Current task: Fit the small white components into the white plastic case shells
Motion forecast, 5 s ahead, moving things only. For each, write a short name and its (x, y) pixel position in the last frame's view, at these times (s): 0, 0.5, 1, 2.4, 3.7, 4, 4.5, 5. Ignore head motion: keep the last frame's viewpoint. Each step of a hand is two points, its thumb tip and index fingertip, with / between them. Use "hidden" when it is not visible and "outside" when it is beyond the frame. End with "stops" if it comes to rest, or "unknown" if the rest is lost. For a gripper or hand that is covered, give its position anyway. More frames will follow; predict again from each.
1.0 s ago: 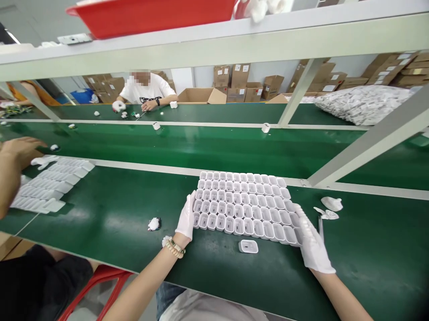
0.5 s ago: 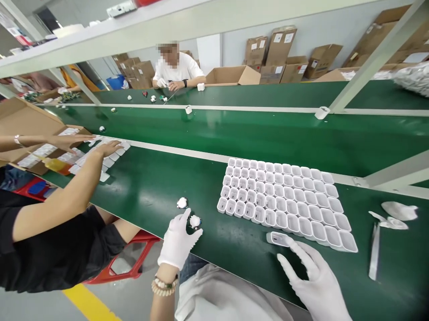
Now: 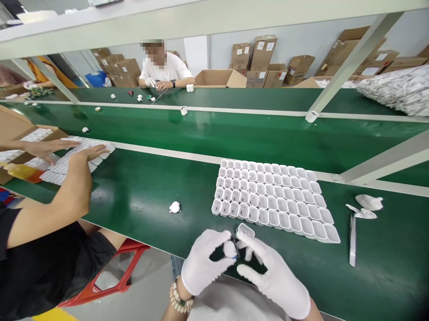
white plastic case shell: (245, 232) (246, 232) (252, 248) (240, 249) (239, 247) (233, 239) (243, 250) (252, 260)
small white and black component: (231, 250) (280, 246) (266, 229) (255, 248) (244, 244) (236, 236) (248, 245) (256, 255)
left hand: (230, 258)/(233, 237) (242, 256)/(243, 226) (249, 248)/(253, 242) (242, 245)/(246, 229) (247, 247)/(247, 233) (242, 239)/(241, 228) (250, 249)/(250, 235) (258, 261)/(263, 249)
right hand: (240, 265)/(233, 237) (283, 264)/(281, 242) (267, 247)/(264, 225) (256, 266)/(253, 247) (252, 272)/(246, 237) (264, 247)/(250, 231) (262, 249)/(245, 224) (252, 271)/(235, 228)

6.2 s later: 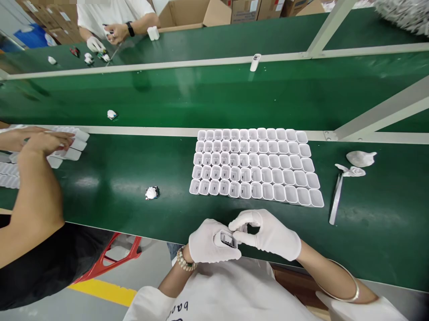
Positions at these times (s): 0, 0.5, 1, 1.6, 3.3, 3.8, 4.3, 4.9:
white plastic case shell: (226, 240) (231, 243) (232, 246) (238, 231) (216, 111) (350, 101) stops
small white and black component: (227, 239) (232, 243) (235, 245) hidden hidden hidden hidden hidden
small white and black component: (151, 193) (151, 193) (151, 193) (151, 193) hidden (175, 219) (209, 225) (212, 218)
left hand: (244, 251)/(237, 253) (252, 255)/(239, 259) (251, 263)/(240, 252) (237, 236)/(232, 211) (115, 136)/(136, 131) (182, 218)/(178, 205) (215, 231)/(203, 207) (186, 176)/(187, 188)
right hand: (232, 237)/(229, 238) (230, 240)/(224, 234) (235, 237)/(224, 223) (246, 230)/(239, 204) (216, 108)/(220, 104) (207, 176)/(199, 158) (214, 234)/(205, 212) (215, 228)/(209, 211)

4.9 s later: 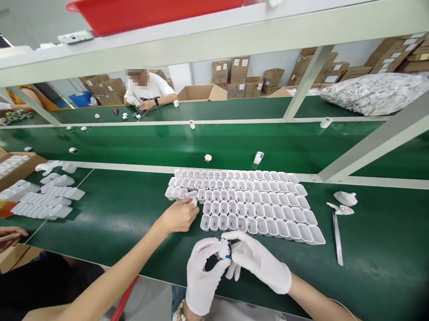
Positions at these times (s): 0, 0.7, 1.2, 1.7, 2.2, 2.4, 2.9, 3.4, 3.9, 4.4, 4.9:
small white and black component: (225, 250) (237, 238) (237, 246) (239, 242) (247, 247) (244, 254) (241, 258) (238, 258) (232, 256) (216, 265) (206, 271)
white plastic case shell: hidden hidden hidden (174, 200) (214, 247) (218, 248) (222, 250) (223, 249) (228, 251) (203, 271) (190, 277)
small white and black component: (208, 158) (208, 158) (208, 158) (208, 158) (208, 158) (208, 158) (208, 158) (208, 158) (208, 158) (291, 162) (273, 194)
left hand: (200, 208)/(200, 220) (189, 202)/(185, 208) (176, 213)/(175, 203) (174, 199)/(174, 208) (224, 256)/(227, 244) (223, 256)/(230, 237) (226, 264)/(232, 239) (225, 262)/(235, 237) (234, 270)/(237, 254) (227, 287)/(223, 275) (226, 306)/(201, 251)
right hand: (229, 258)/(221, 244) (237, 252)/(233, 230) (238, 263)/(232, 237) (239, 260)/(237, 232) (249, 263)/(249, 235) (248, 269)/(241, 242) (248, 271)/(237, 247) (246, 272)/(235, 248) (263, 201)/(262, 183) (286, 149)/(290, 160) unknown

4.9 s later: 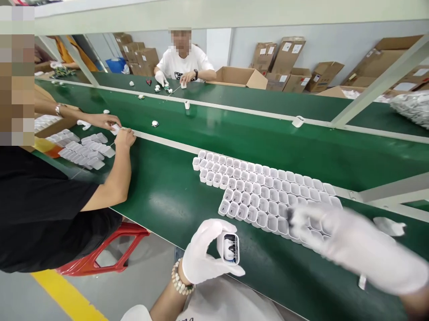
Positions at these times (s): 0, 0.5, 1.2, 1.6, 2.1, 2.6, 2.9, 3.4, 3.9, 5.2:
small white and black component: (230, 248) (245, 249) hidden hidden hidden hidden hidden hidden hidden hidden
white plastic case shell: (229, 248) (249, 247) (249, 252) (277, 217) (280, 166) (296, 165) (307, 164) stops
small white and black component: (305, 197) (260, 245) (250, 248) (247, 249) (244, 246) (244, 246) (245, 248) (245, 251) (251, 248) (252, 247)
white plastic case shell: hidden hidden hidden hidden (194, 164) (187, 194) (213, 230) (229, 240) (234, 241) (237, 240)
left hand: (244, 283)/(227, 229) (255, 268)/(241, 233) (268, 301)/(253, 245) (219, 201)/(216, 185) (196, 168)/(197, 169) (189, 196)/(183, 197) (216, 241)/(211, 230) (228, 244)/(234, 231) (236, 249)/(242, 235) (242, 253)/(243, 230)

